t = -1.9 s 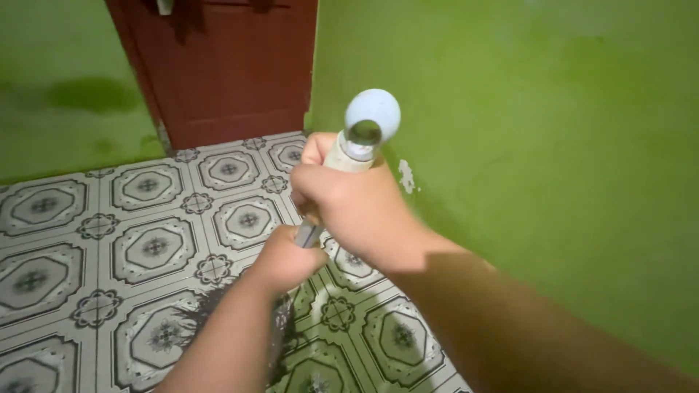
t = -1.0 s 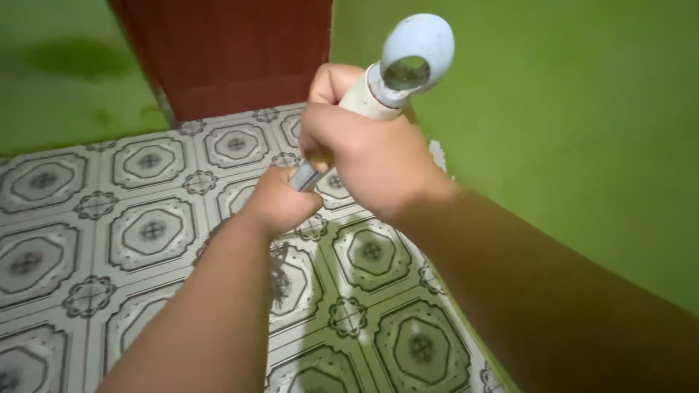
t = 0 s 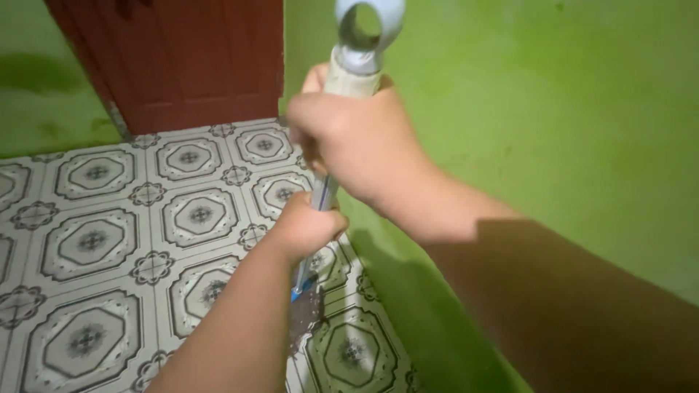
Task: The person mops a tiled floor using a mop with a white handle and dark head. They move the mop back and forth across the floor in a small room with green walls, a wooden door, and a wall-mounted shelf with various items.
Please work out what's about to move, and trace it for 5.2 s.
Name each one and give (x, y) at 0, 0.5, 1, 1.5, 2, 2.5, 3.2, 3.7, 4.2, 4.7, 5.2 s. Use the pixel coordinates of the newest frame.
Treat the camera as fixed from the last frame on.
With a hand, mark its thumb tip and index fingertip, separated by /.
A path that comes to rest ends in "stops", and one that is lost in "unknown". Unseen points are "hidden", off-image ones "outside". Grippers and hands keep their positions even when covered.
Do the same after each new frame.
white-handled mop with dark head: (322, 196) (351, 201) (329, 194) (404, 188) (443, 194) (435, 238) (425, 226) (415, 256) (450, 252) (456, 241) (405, 225)
left hand: (335, 229)/(326, 226) (358, 235)/(352, 230) (346, 202)/(337, 207) (402, 222)/(394, 217) (428, 234)/(420, 221) (435, 260)/(434, 249) (416, 255)/(406, 244) (416, 263)/(413, 263) (441, 279)/(428, 273) (441, 267)/(432, 261) (406, 241)/(397, 238)
right hand: (290, 127)/(309, 134) (336, 119)/(352, 126) (325, 143)/(345, 151) (425, 129)/(455, 132) (471, 112)/(514, 115) (472, 223)/(489, 233) (457, 170)/(479, 185) (454, 249)/(480, 260) (488, 206)/(516, 220) (502, 161)/(543, 194) (425, 187)/(449, 199)

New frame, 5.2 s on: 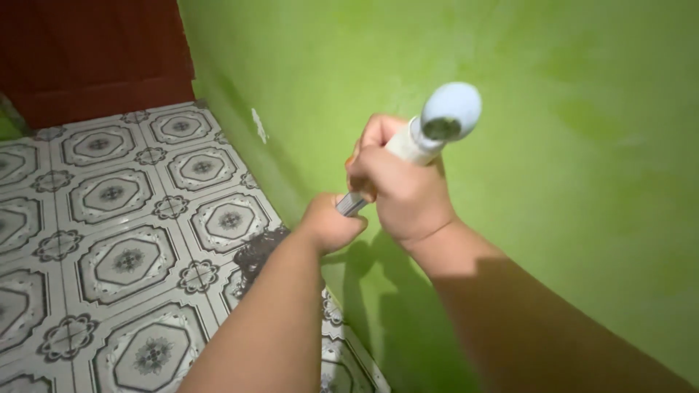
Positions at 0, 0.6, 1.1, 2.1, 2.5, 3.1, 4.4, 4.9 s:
white-handled mop with dark head: (349, 204) (324, 190) (321, 181) (269, 238) (257, 217) (210, 233) (118, 212) (95, 195)
left hand: (358, 224)/(348, 221) (335, 232)/(327, 224) (329, 218)/(324, 210) (287, 274)/(289, 267) (273, 254)/(261, 246) (236, 247)/(233, 245) (161, 233)/(151, 225) (146, 228)/(135, 225)
right hand: (356, 160)/(376, 169) (298, 101)/(329, 123) (314, 96)/(337, 116) (245, 185)/(266, 194) (237, 143)/(259, 160) (188, 183)/(201, 199) (44, 152)/(69, 165) (21, 130)/(46, 130)

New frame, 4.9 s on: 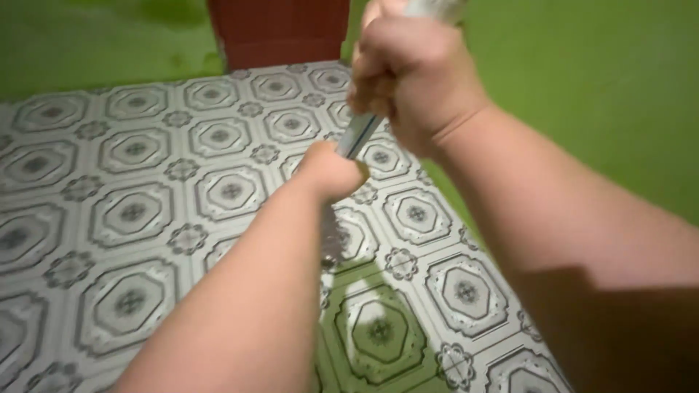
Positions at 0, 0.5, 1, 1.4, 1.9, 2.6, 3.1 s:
white-handled mop with dark head: (353, 140) (343, 149) (333, 163) (330, 139) (330, 140) (316, 150) (307, 142)
left hand: (353, 178)/(347, 174) (345, 187)/(335, 181) (344, 191)/(339, 189) (333, 179)/(326, 173) (328, 182)/(319, 170) (317, 186)/(308, 178) (310, 180)/(305, 176)
right hand: (365, 70)/(387, 72) (351, 56)/(359, 74) (334, 113)/(342, 130) (344, 48)/(357, 48) (330, 52)/(348, 67) (320, 90)/(336, 95) (305, 69)/(321, 76)

